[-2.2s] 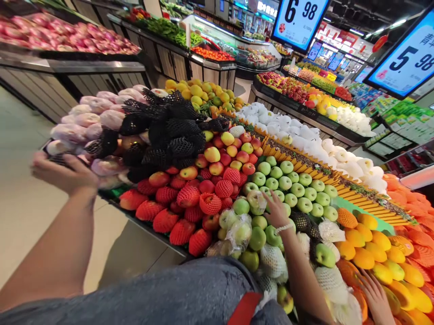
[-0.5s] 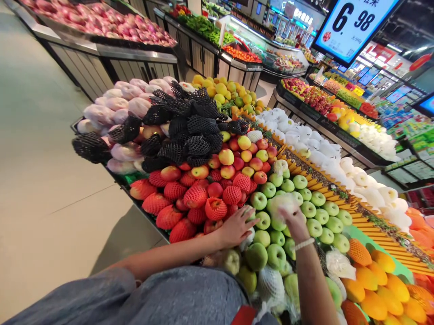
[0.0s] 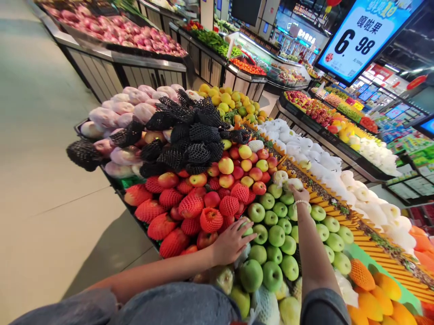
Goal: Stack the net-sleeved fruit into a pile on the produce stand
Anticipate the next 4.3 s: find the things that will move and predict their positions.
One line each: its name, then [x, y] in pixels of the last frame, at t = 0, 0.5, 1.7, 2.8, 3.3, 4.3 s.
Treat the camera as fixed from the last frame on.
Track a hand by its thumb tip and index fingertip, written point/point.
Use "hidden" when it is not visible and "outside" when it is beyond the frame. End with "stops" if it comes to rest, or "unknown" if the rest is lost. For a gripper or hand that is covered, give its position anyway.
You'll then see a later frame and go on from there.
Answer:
green apple: hidden hidden [311, 213] [298, 217] stops
plastic-wrapped green apple: [245, 230] [245, 229] [241, 247] [233, 246] [246, 252] [250, 252]
left hand: [243, 244]/[257, 235] [243, 246]/[256, 236] [247, 248]/[253, 228] [228, 254]/[240, 233] [245, 267]/[246, 234] [246, 259]/[249, 239]
right hand: [290, 185]/[297, 188] [290, 187]/[299, 179] [317, 208]/[310, 208] [292, 208]/[302, 200] [237, 275]/[267, 237] [246, 270]/[254, 261]

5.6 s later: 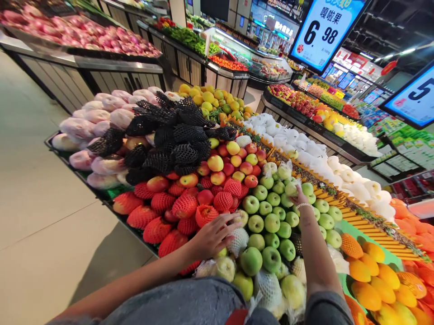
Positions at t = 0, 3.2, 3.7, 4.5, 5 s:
plastic-wrapped green apple: [224, 268] hidden [237, 266] [311, 229] [325, 199]

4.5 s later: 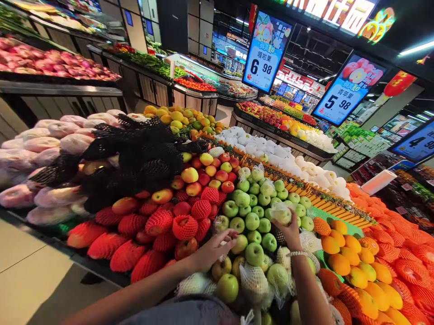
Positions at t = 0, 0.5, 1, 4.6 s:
plastic-wrapped green apple: [281, 214] [293, 191] [292, 192] [284, 200]
plastic-wrapped pale green apple: [254, 281] hidden hidden [249, 260]
white foam net sleeve: [254, 281] hidden hidden [249, 260]
left hand: [236, 240]/[239, 236] [205, 246]/[209, 247] [210, 251]/[213, 250] [233, 276]/[233, 259]
right hand: [273, 221]/[285, 210] [287, 192]/[298, 190] [288, 194]/[297, 194] unknown

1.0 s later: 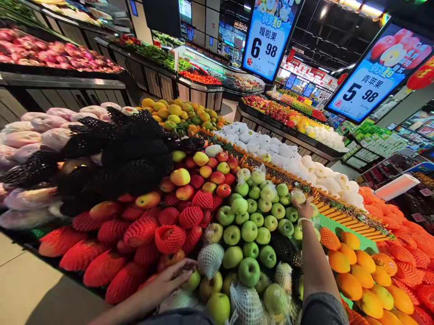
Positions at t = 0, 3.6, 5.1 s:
plastic-wrapped green apple: [298, 196] [292, 205] [292, 205]
plastic-wrapped pale green apple: hidden [243, 279] [250, 290]
white foam net sleeve: hidden [243, 279] [248, 301]
left hand: [195, 271]/[201, 266] [217, 312]/[222, 284] outside

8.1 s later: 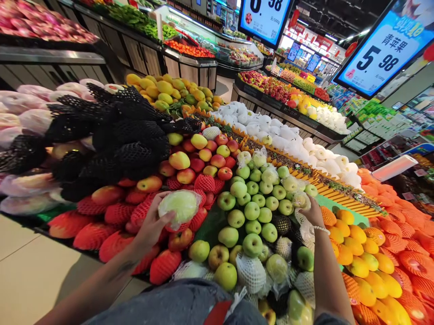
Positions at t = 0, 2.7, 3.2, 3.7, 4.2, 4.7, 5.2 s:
plastic-wrapped pale green apple: [179, 208] [229, 239] [217, 220] [213, 218] stops
white foam net sleeve: [305, 226] outside outside [212, 293] [202, 189] [170, 136] [170, 136]
left hand: [178, 206]/[174, 195] [229, 253]/[231, 226] [215, 230]/[226, 213] [201, 283]/[219, 271] [185, 195]/[195, 193] [195, 195]/[202, 192] [198, 283]/[204, 276]
right hand: [300, 209]/[306, 193] outside unknown

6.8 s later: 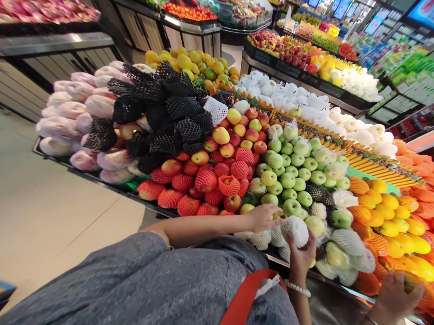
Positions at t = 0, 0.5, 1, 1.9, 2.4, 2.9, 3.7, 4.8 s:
plastic-wrapped pale green apple: [295, 231] [273, 226] [254, 204] stops
white foam net sleeve: [295, 231] [281, 228] [288, 245] [283, 239] [275, 245] [267, 251] [305, 193] [290, 251]
left hand: [283, 222]/[283, 215] [275, 231]/[275, 217] [258, 223]/[256, 193] [249, 209]/[257, 195] [249, 206]/[256, 202] [259, 232]/[269, 208] [287, 156]/[296, 142] [253, 223]/[259, 217]
right hand: [289, 232]/[303, 226] [287, 231]/[284, 224] [293, 224]/[285, 231] [284, 216]/[292, 212] unknown

